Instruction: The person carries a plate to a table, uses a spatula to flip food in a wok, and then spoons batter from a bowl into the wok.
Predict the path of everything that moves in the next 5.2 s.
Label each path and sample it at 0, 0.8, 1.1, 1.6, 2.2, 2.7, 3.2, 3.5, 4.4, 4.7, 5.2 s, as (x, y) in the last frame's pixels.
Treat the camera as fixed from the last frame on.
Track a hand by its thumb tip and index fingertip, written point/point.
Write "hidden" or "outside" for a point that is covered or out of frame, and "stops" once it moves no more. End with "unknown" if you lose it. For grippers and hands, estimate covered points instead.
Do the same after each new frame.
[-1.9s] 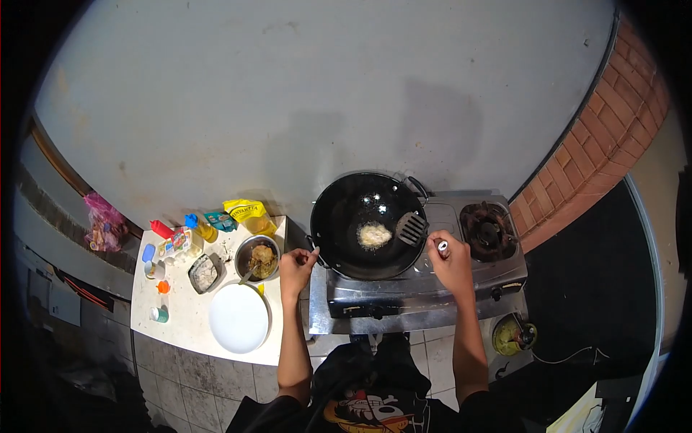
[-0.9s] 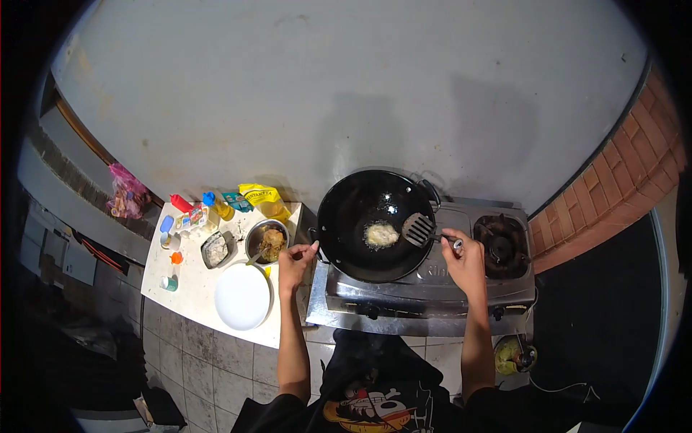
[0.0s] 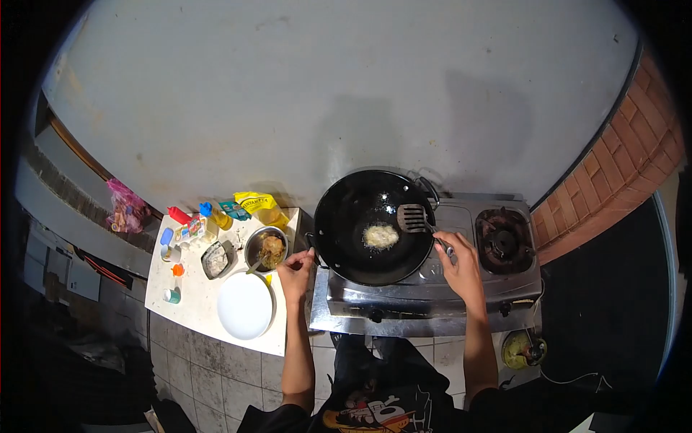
slotted metal spatula: (422, 223) (421, 226) (425, 225) (421, 228) (423, 236) (430, 241) (433, 232) (427, 238) (415, 250) (415, 247) (421, 245)
right hand: (439, 245)/(439, 234) (446, 248)/(445, 239) (450, 244)/(449, 236) (449, 244)/(448, 235) (450, 246)/(450, 239) (456, 247)/(457, 239) (454, 245)/(455, 238) (442, 252)/(445, 243) (422, 264)/(426, 254) (424, 276)/(427, 266) (433, 284)/(437, 275)

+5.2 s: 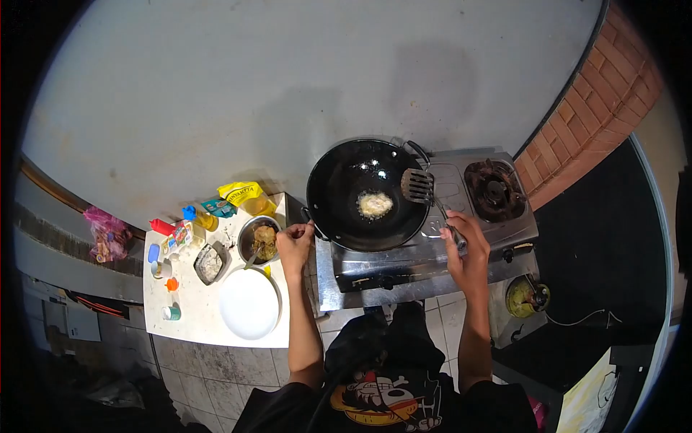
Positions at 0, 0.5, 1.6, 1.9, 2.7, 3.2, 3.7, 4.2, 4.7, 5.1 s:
slotted metal spatula: (429, 196) (430, 203) (429, 205) (430, 206) (429, 210) (431, 210) (439, 207) (436, 209) (428, 208) (427, 203)
right hand: (448, 232)/(451, 222) (447, 235)/(449, 223) (447, 232)/(448, 221) (446, 234)/(448, 222) (444, 236)/(446, 226) (451, 230)/(454, 221) (462, 226)/(464, 218) (459, 227)/(461, 218) (453, 224)/(454, 215) (450, 223)/(450, 212)

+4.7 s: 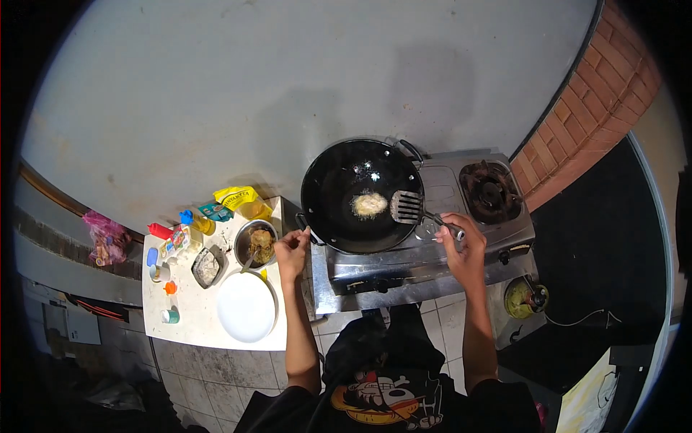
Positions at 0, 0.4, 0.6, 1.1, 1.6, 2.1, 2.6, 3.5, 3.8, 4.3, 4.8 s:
slotted metal spatula: (419, 212) (418, 207) (419, 203) (418, 201) (417, 195) (397, 173) (365, 180) (344, 195) (341, 196) (343, 197) (347, 199)
right hand: (444, 228)/(446, 219) (441, 226)/(442, 216) (442, 225)/(441, 214) (440, 226)/(439, 215) (447, 225)/(442, 216) (422, 184)/(418, 179) (376, 173)/(372, 168) (349, 186)/(348, 180) (346, 184)/(345, 177) (347, 183)/(345, 176) (355, 181)/(355, 175)

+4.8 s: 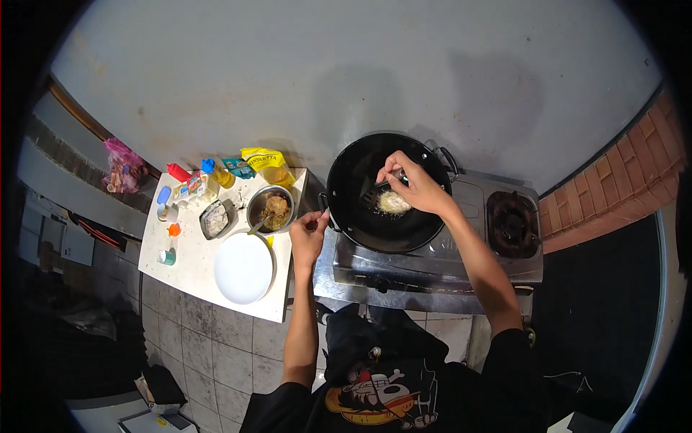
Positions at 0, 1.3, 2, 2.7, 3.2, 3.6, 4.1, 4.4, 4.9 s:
slotted metal spatula: (375, 193) (430, 178) (433, 198) (418, 224) (405, 212) (407, 217) (412, 217) (410, 199) (407, 215)
right hand: (389, 178)/(391, 172) (450, 166)/(451, 167) (471, 162)/(474, 170) (431, 201)/(437, 206) (414, 186)/(425, 193) (414, 188)/(426, 195) (419, 189)/(429, 195) (424, 180)/(435, 189) (411, 189)/(425, 195)

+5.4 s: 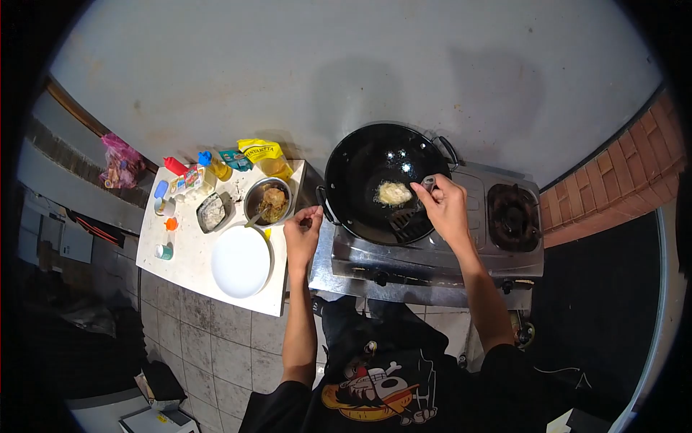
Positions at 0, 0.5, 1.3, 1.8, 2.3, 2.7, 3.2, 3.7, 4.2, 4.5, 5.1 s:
slotted metal spatula: (412, 215) (412, 211) (403, 192) (401, 201) (406, 202) (403, 213) (393, 176) (410, 177) (404, 214) (398, 209) (396, 174)
right hand: (416, 186)/(427, 192) (417, 186)/(428, 191) (416, 179)/(430, 189) (414, 177)/(425, 188) (413, 188)/(426, 191) (410, 192)/(424, 200) (401, 190)/(406, 182) (422, 197)/(427, 187) (417, 201)/(426, 206) (410, 187)/(421, 195) (405, 192)/(410, 181)

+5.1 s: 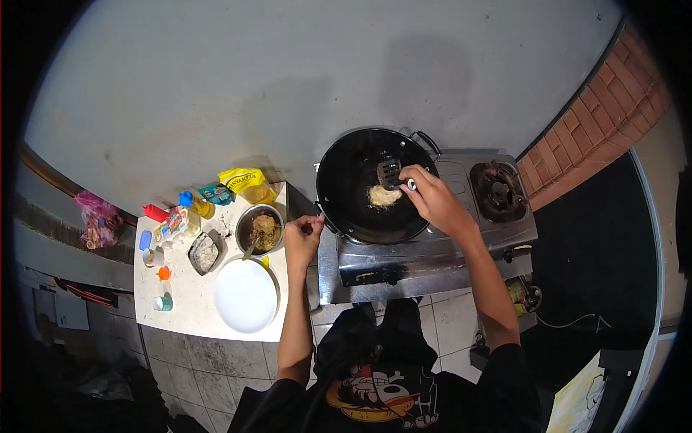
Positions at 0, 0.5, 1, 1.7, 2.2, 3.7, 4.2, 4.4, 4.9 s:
slotted metal spatula: (394, 174) (418, 190) (404, 210) (401, 177) (417, 188) (412, 206) (414, 196) (420, 187) (424, 167)
right hand: (405, 189)/(408, 178) (425, 192)/(431, 186) (413, 186)/(422, 191) (415, 185)/(416, 176) (428, 187)/(431, 181) (421, 190)/(430, 192) (420, 181)/(427, 179) (424, 171)/(431, 168) (425, 147)/(426, 145)

